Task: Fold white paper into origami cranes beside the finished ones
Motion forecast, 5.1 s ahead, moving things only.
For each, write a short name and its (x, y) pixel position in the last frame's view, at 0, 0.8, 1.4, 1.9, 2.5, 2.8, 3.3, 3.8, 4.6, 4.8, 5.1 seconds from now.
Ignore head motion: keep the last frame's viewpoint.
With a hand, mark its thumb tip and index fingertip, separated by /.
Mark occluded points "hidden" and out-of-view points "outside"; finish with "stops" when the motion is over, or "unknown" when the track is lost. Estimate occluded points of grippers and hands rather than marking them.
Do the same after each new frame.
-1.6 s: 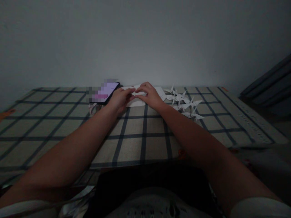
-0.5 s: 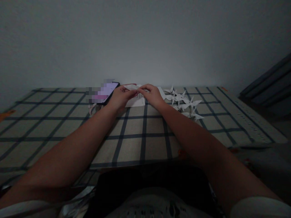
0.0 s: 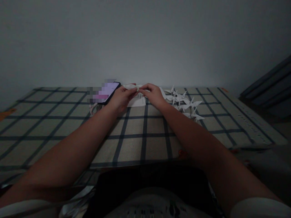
left hand: (138, 90)/(136, 86) (139, 91)/(137, 85) (138, 89)/(134, 84) (135, 88)/(131, 83) (134, 89)/(131, 84) (134, 87)/(131, 84) (136, 87)/(135, 88) (135, 85)/(135, 84) (138, 91)/(134, 89) stops
right hand: (139, 90)/(140, 91) (139, 90)/(141, 86) (138, 90)/(141, 87) (137, 90)/(140, 94) (137, 92)/(138, 97) (138, 92)/(138, 98) (136, 93)/(138, 100) (136, 92)/(138, 98) (137, 91)/(139, 92) stops

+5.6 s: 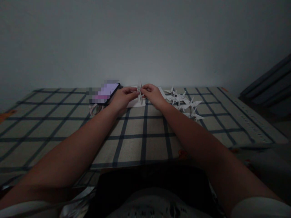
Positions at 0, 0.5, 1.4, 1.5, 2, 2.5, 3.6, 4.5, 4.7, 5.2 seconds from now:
left hand: (141, 93)/(139, 91) (138, 92)/(138, 89) (138, 91)/(136, 91) (137, 91)/(136, 91) (136, 90)/(135, 91) (137, 91)/(135, 92) (138, 93)/(136, 84) (133, 96)/(126, 80) (133, 96)/(127, 81) (141, 94)/(139, 92)

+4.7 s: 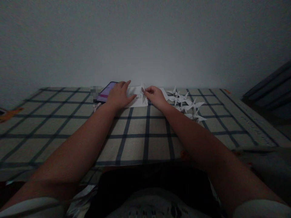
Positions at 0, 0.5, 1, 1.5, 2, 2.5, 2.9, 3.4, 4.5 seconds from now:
left hand: (136, 96)/(130, 81) (144, 94)/(142, 92) (142, 92)/(140, 93) (142, 92)/(141, 96) (142, 92)/(141, 96) (140, 94)/(139, 97) (140, 91)/(139, 96) (140, 91)/(138, 92) (139, 90)/(140, 89)

